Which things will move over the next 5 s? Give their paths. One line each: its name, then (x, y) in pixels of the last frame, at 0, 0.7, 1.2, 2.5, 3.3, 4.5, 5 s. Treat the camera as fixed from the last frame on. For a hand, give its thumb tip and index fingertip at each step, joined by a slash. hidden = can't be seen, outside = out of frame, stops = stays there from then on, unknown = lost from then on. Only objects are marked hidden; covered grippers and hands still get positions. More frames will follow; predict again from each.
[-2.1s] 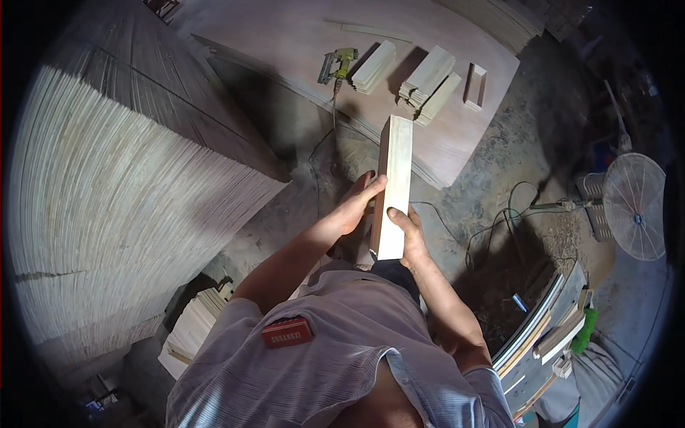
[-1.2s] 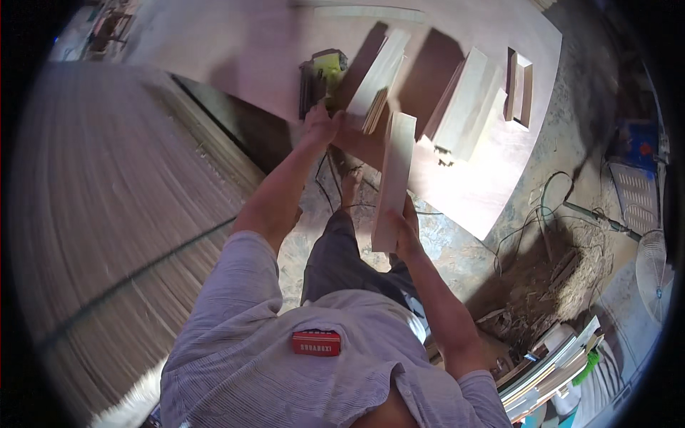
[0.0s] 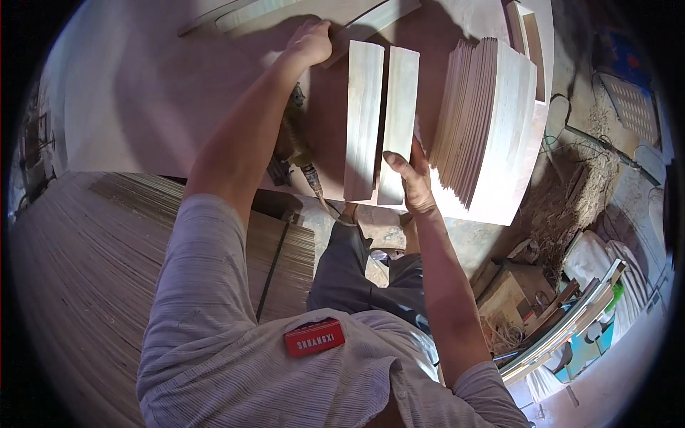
bundle of pale wooden slats: (398, 124) (402, 124) (400, 110) (406, 125) (371, 75) (354, 74) (354, 74)
stack of pale wooden slats: (363, 121) (363, 121) (363, 121) (374, 123) (337, 73) stops
single pale wooden slat: (369, 26) (313, 40) (365, 121) hidden hidden hidden hidden
stack of thin cream wooden slats: (524, 155) (524, 155) (524, 155) hidden hidden (512, 142) (512, 144)
left hand: (323, 37)/(328, 21) (320, 67)/(315, 70) (360, 192)/(350, 166) (363, 114)/(365, 107) (336, 58)/(353, 63) (391, 109)/(402, 112) (405, 110)/(409, 109)
right hand: (390, 156)/(402, 127) (398, 140)/(397, 130) (379, 164)/(385, 146) (425, 118)/(402, 106) (396, 52)/(376, 63) (462, 134)/(451, 125) (458, 136)/(460, 121)

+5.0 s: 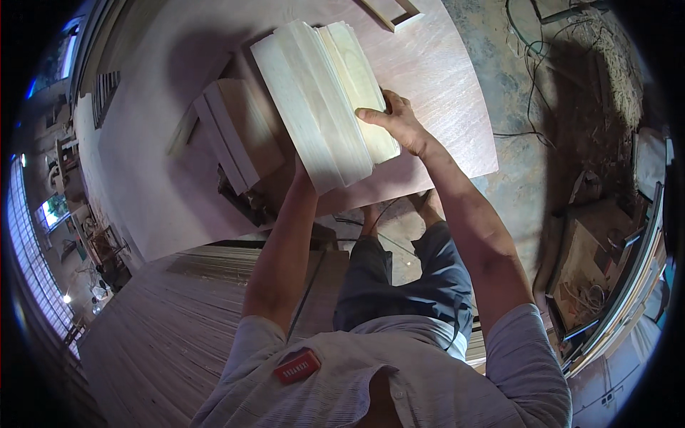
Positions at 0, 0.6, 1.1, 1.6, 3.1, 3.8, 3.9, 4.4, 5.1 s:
stack of thin cream wooden slats: (362, 91) (403, 114) (457, 234) (504, 278) (573, 341) (566, 378) (571, 376) (597, 351) (601, 338)
left hand: (311, 124)/(329, 117) (307, 180)/(316, 173) (429, 245)/(423, 205) (479, 261)/(479, 222) (599, 317)/(594, 289) (594, 358)/(590, 339) (593, 348)/(594, 332) (589, 329)/(594, 324) (589, 328)/(593, 324)
right hand: (358, 116)/(382, 94) (433, 126)/(406, 129) (444, 270)/(452, 216) (467, 316)/(487, 253) (561, 369)/(564, 350) (552, 394)/(556, 379) (555, 395)/(558, 381) (586, 371)/(587, 360) (593, 358)/(594, 359)

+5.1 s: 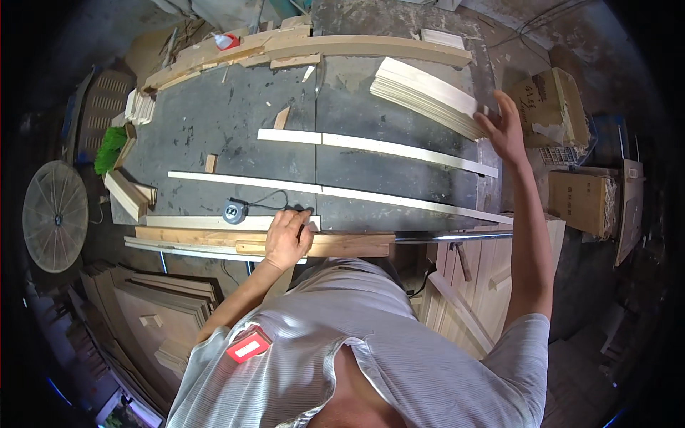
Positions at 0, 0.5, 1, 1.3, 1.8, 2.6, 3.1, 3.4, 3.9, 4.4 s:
thin cream wooden slat: hidden (409, 104) (314, 172) (307, 175) (268, 167) stops
sliding saw table with wooden fences: (289, 158) (289, 158) (289, 158) (289, 158) (289, 158) (289, 158) (273, 156) stops
left hand: (306, 227)/(308, 211) (309, 225)/(309, 208) (330, 174)/(331, 160) (324, 175)/(324, 162) (288, 169)/(288, 156) (299, 188)/(314, 167) (297, 182)/(308, 165) (297, 179)/(308, 161) (296, 176)/(308, 159) (297, 172)/(308, 155)
right hand: (485, 106)/(500, 91) (454, 142)/(461, 121) (364, 177)/(371, 162) (364, 180)/(368, 165) (314, 193)/(322, 170) (352, 217)/(356, 202) (357, 222)/(359, 217) (358, 221)/(360, 215) (357, 220)/(359, 215) (356, 215)/(358, 213)

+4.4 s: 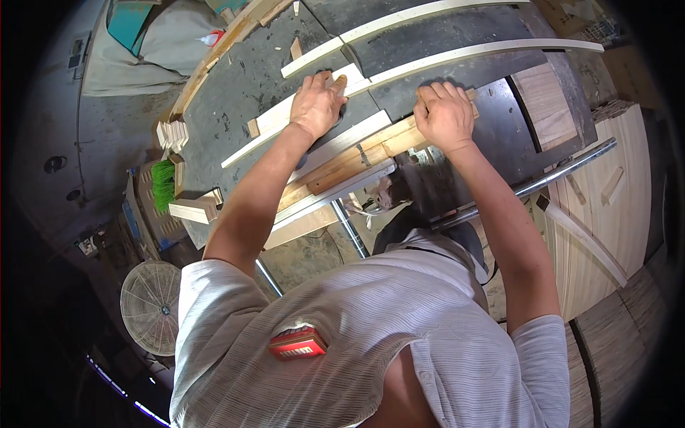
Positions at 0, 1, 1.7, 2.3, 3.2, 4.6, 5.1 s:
thin cream wooden slat: (309, 100) (312, 102) (275, 79) (242, 97) (235, 96) stops
thin cream wooden slat: hidden hidden hidden outside (338, 88) (315, 106) (312, 102)
left hand: (341, 97)/(343, 78) (330, 97)/(323, 82) (287, 92)/(287, 69) (255, 99)/(244, 79) (338, 91)/(333, 77) (349, 112)/(349, 89) (344, 109)/(342, 86)
right hand: (420, 101)/(420, 98) (431, 109)/(430, 100) outside outside (360, 88)/(346, 72) (437, 106)/(432, 89) (427, 104)/(427, 95)

